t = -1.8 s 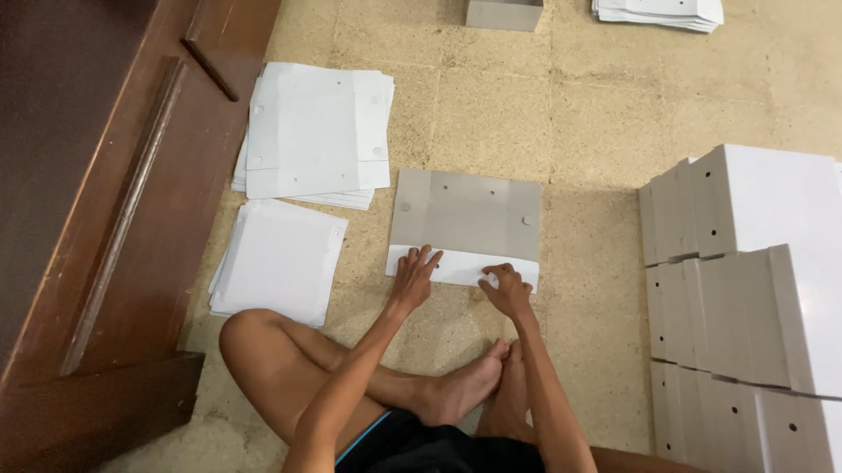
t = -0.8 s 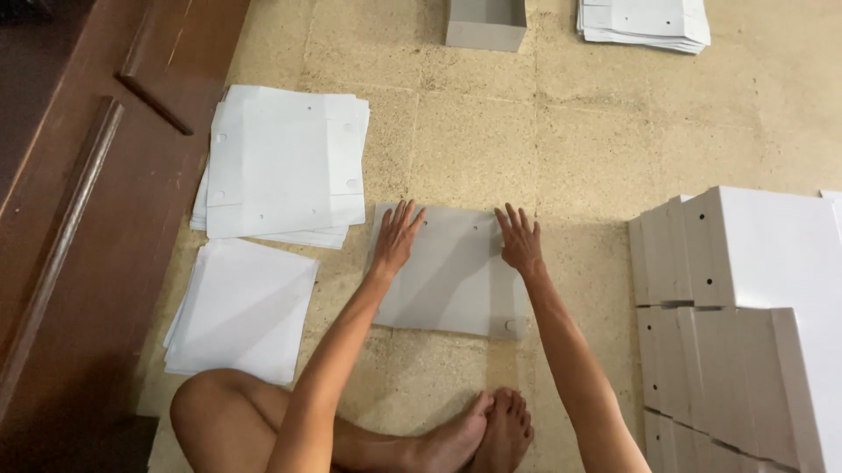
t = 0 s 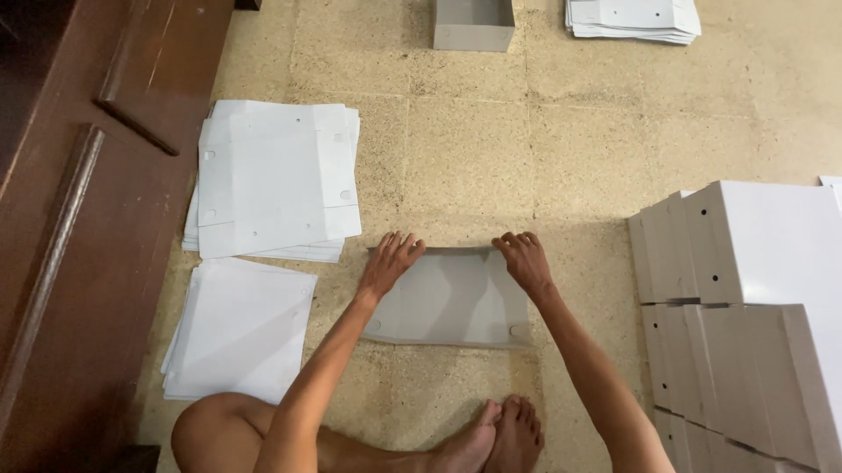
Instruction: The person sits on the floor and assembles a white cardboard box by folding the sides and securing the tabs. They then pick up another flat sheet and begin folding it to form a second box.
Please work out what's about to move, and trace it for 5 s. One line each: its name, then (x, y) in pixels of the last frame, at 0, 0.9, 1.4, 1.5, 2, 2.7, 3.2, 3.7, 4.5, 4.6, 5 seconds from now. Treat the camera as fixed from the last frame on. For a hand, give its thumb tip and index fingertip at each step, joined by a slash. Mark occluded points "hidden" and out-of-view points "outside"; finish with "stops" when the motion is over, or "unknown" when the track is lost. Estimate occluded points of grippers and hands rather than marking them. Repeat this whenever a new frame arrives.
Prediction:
grey and white cardboard box blank: (447, 296) (448, 292) (448, 293) (446, 293) (445, 292) (446, 294) (444, 294) (444, 295) (445, 300) (445, 303) (443, 323)
left hand: (397, 254)/(415, 245) (440, 275)/(433, 248) (438, 275)/(434, 247) (438, 274)/(434, 246) (442, 275)/(433, 245) (439, 276)/(436, 246) (437, 278)/(414, 242) (437, 280)/(415, 242) (380, 330)/(340, 308) (381, 339)/(345, 322) (385, 374)/(355, 351)
right hand: (508, 248)/(497, 245) (433, 281)/(435, 252) (441, 287)/(444, 254) (448, 282)/(455, 252) (463, 275)/(484, 247) (459, 279)/(470, 250) (467, 287)/(484, 250) (467, 298)/(484, 258) (519, 325)/(550, 316) (517, 337)/(544, 335) (512, 371)/(528, 361)

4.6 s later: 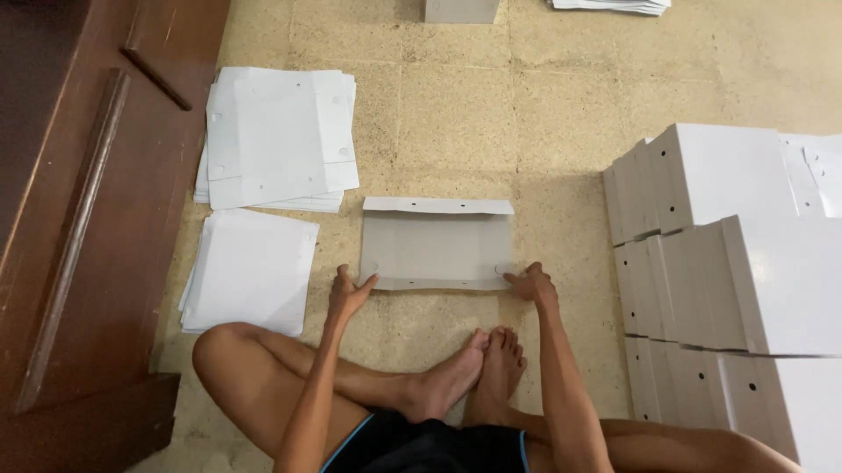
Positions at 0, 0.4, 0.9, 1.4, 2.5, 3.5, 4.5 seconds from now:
left hand: (379, 276)/(346, 266) (383, 301)/(356, 281) (398, 312)/(392, 292) (394, 291)/(392, 282) (392, 272)/(353, 258) (386, 289)/(371, 264) (388, 286)/(375, 266)
right hand: (502, 275)/(527, 275) (498, 302)/(512, 295) (477, 314)/(483, 288) (477, 294)/(482, 289) (479, 271)/(509, 256) (402, 294)/(408, 283) (402, 282)/(403, 267)

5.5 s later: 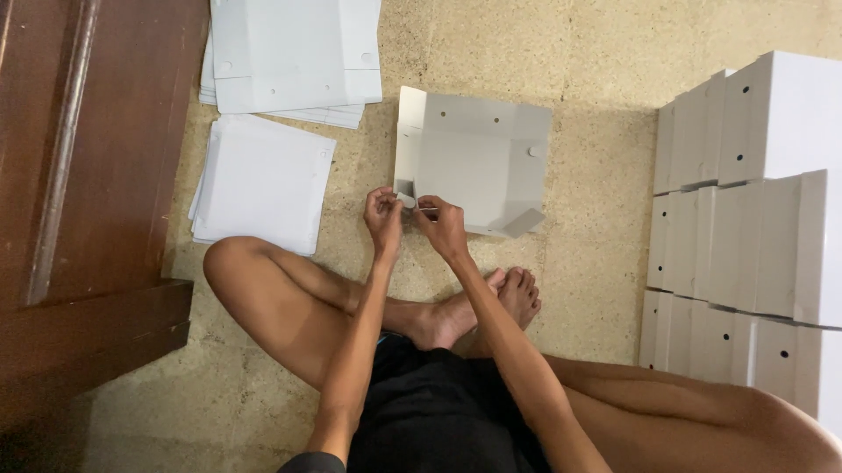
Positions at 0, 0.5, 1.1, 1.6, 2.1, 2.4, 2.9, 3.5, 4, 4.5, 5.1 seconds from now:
grey and white cardboard box blank: (471, 166) (474, 164) (477, 167) (480, 166) (482, 167) (483, 166) (487, 164) (486, 163) (485, 163) (470, 165) (448, 170)
left hand: (401, 202)/(391, 190) (409, 200)/(396, 193) (411, 197)/(405, 197) (409, 196)/(405, 195) (412, 198)/(413, 195) (415, 195)/(412, 191) (424, 198)/(419, 187) (431, 220)/(393, 169) (440, 207)/(418, 186) (451, 226)/(452, 218) (418, 210)/(430, 193)
right hand: (414, 212)/(417, 202) (417, 209)/(419, 199) (416, 210)/(417, 199) (418, 207)/(417, 198) (418, 208)/(417, 198) (415, 207)/(413, 196) (473, 234)/(463, 211) (479, 227)/(468, 220) (472, 226)/(458, 218) (467, 227)/(462, 223) (414, 250)/(414, 233)

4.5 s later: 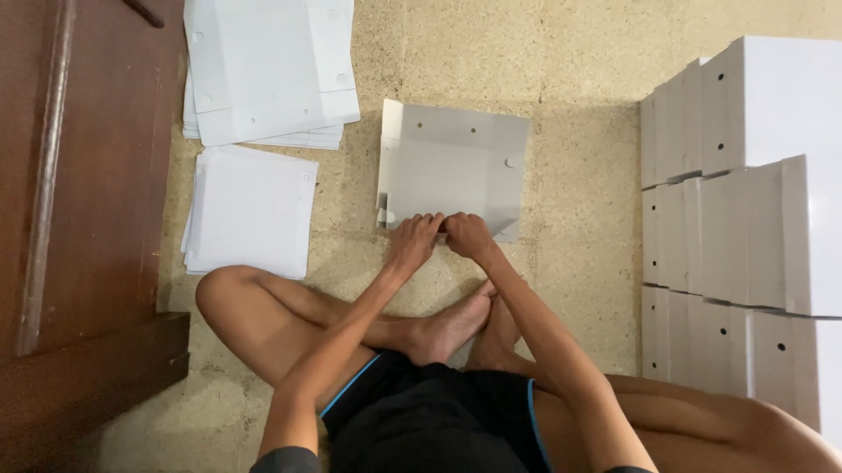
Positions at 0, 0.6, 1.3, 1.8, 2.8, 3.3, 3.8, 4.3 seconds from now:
grey and white cardboard box blank: (451, 173) (428, 181) (420, 192) (408, 181) (405, 165) stops
left hand: (437, 236)/(437, 228) (403, 223)/(413, 204) (423, 217)/(414, 211) (456, 228)/(452, 199) (465, 200)/(459, 193) (464, 194)/(458, 187) (464, 194)/(460, 188) (468, 199)/(464, 192)
right hand: (454, 235)/(450, 231) (398, 265)/(399, 246) (503, 195)/(520, 180) (478, 222)/(479, 212) (474, 197)/(469, 196) (473, 197)/(469, 196) (471, 196)/(469, 197) (466, 203)/(468, 203)

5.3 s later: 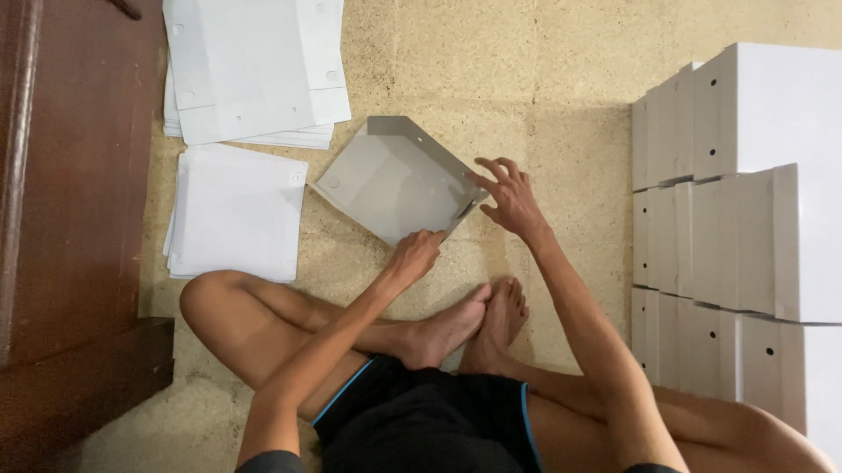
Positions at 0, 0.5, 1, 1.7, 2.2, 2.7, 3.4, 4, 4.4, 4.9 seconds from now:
grey and white cardboard box blank: (399, 181) (411, 182) (414, 179) (424, 181) (426, 178) (431, 180) (449, 185) (451, 188) (448, 202) (444, 201)
left hand: (436, 251)/(443, 246) (421, 252)/(419, 256) (421, 252)/(425, 250) (425, 267)/(426, 213) (415, 252)/(407, 252) (415, 253)/(408, 254) (397, 242)/(403, 229) (381, 211)/(382, 178) (389, 161)/(394, 132) (484, 213)/(487, 184)
right hand: (483, 208)/(471, 180) (476, 224)/(488, 223) (482, 224)/(491, 226) (485, 252)/(474, 215) (478, 231)/(485, 236) (478, 236)/(482, 238) (461, 263)/(470, 264) (440, 231)/(439, 217) (399, 235)/(390, 227) (493, 180)/(493, 150)

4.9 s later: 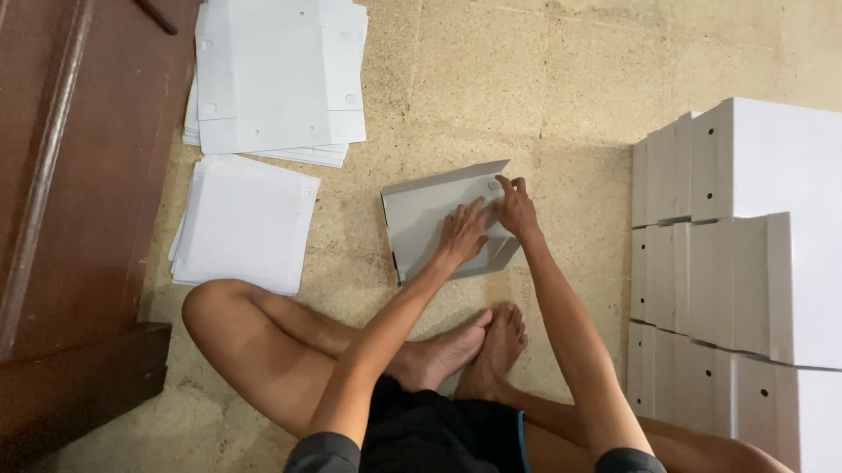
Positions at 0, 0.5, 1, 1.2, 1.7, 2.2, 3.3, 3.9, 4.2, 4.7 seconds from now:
grey and white cardboard box blank: (447, 223) (430, 231) stops
left hand: (486, 237)/(490, 209) (494, 252)/(471, 232) (492, 276)/(482, 248) (482, 263)/(484, 240) (480, 264)/(476, 249) (473, 283)/(451, 260) (458, 280)/(455, 272) (456, 279)/(452, 273) (457, 279)/(453, 273) (466, 289)/(468, 228)
right hand: (495, 205)/(498, 177) (488, 202)/(509, 182) (490, 191)/(496, 189) (489, 192)/(495, 193) (474, 213)/(481, 211) (464, 214)/(468, 210) (453, 190)/(449, 185) (455, 185)/(456, 187) (455, 186)/(457, 189) (472, 204)/(471, 160)

